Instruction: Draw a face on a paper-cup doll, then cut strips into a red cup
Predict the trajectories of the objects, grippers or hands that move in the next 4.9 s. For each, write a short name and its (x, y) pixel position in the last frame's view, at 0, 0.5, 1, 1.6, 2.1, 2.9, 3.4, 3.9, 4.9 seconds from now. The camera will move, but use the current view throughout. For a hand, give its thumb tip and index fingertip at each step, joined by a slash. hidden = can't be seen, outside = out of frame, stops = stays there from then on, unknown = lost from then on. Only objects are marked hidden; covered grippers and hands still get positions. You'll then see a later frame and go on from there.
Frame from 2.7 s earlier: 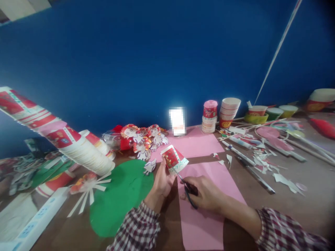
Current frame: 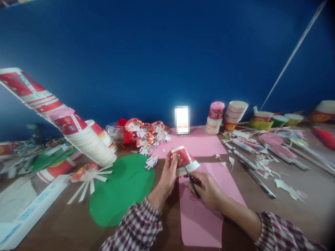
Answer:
red and white paper cup: (185, 160) (181, 160) (181, 161) (180, 160) (181, 161) (184, 162) (185, 162) (186, 163) (176, 159)
left hand: (176, 155)/(174, 149) (175, 156)/(170, 149) (175, 157)/(171, 150) (176, 157)/(170, 150) (178, 158)/(173, 151) (177, 157)/(177, 155) (178, 158)/(178, 156) (178, 158)/(178, 156) (170, 154)/(169, 152)
right hand: (185, 184)/(189, 187) (183, 186)/(185, 183) (184, 187)/(187, 183) (187, 185)/(193, 178) (186, 182)/(193, 176) (186, 182)/(187, 179) (186, 182)/(186, 179) (185, 183)/(187, 180) (186, 188)/(188, 185)

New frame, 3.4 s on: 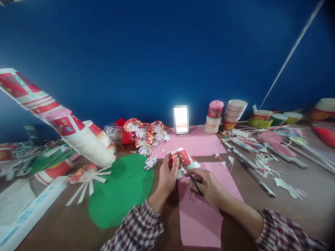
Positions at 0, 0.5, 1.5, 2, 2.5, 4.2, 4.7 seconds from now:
red and white paper cup: (184, 162) (185, 163) (175, 159) (166, 156) (182, 162) (186, 162) (189, 164)
black-handled scissors: (192, 178) (192, 179) (192, 183) (191, 188) (199, 167) (207, 159) (210, 158)
left hand: (177, 158)/(177, 156) (177, 158)/(177, 156) (169, 154)/(168, 152) (158, 154)/(154, 148) (170, 160)/(170, 152) unknown
right hand: (185, 182)/(185, 179) (185, 183)/(186, 180) (185, 188)/(187, 185) (186, 198)/(184, 189) (191, 172)/(191, 163) (198, 161)/(200, 155) (199, 160)/(203, 155)

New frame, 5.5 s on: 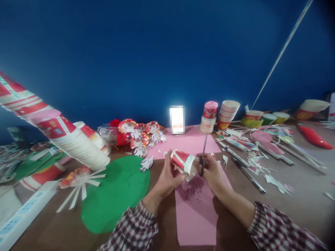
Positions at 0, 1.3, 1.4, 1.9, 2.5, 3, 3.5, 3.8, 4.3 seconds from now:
red and white paper cup: (185, 164) (185, 161) (183, 163) (165, 160) (162, 158) (170, 161) stops
black-handled scissors: (203, 158) (202, 160) (201, 163) (189, 179) (185, 189) (187, 186) stops
left hand: (187, 174)/(173, 149) (176, 162)/(176, 153) (174, 160)/(177, 158) (156, 151)/(163, 150) (152, 149)/(158, 148) (161, 153)/(168, 154) stops
right hand: (194, 163)/(198, 156) (199, 166)/(199, 153) (200, 169)/(197, 156) (185, 185)/(182, 174) (183, 200)/(181, 194) (183, 193)/(181, 190) stops

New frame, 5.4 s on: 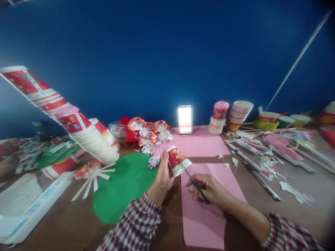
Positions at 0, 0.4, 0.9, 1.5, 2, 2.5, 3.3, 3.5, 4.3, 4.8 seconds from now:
red and white paper cup: (178, 160) (183, 163) (184, 165) (185, 166) (185, 166) (185, 166) (176, 161) (175, 162) (171, 158) (178, 161)
left hand: (168, 152)/(173, 152) (172, 153)/(175, 154) (173, 155)/(178, 154) (174, 155)/(178, 155) (172, 155)/(178, 154) (172, 154)/(177, 153) (163, 151)/(173, 151) (163, 149)/(174, 151) (160, 148)/(168, 148) (168, 151)/(174, 153)

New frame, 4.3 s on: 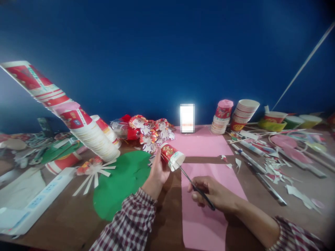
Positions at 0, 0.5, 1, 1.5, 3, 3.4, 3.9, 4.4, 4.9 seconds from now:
red and white paper cup: (172, 157) (179, 161) stops
left hand: (161, 146)/(169, 146) (169, 149)/(175, 151) (171, 150)/(176, 152) (170, 150)/(176, 152) (170, 150)/(175, 152) (169, 150)/(174, 151) stops

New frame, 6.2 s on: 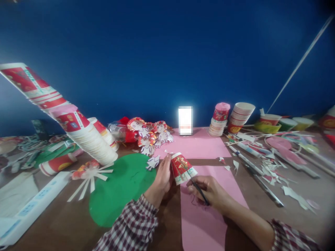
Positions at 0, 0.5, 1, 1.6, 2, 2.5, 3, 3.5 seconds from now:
red and white paper cup: (183, 168) (185, 170) (185, 170) (178, 164) (173, 163) (169, 162) (170, 163) (175, 165)
black-handled scissors: (197, 185) (197, 184) (198, 184) (194, 186) (193, 193) (194, 192) (195, 193) (196, 190)
left hand: (170, 154)/(175, 155) (172, 155)/(177, 155) (174, 155)/(177, 156) (166, 153)/(171, 152) (163, 149)/(171, 152) (159, 149)/(165, 151) (159, 150)/(167, 153) (165, 152)/(171, 155)
right hand: (186, 191)/(191, 190) (187, 189)/(194, 191) (188, 187)/(195, 192) (187, 192)/(188, 192) (187, 202)/(189, 199) (188, 200)/(190, 199) (188, 201)/(190, 200) (189, 194)/(190, 195)

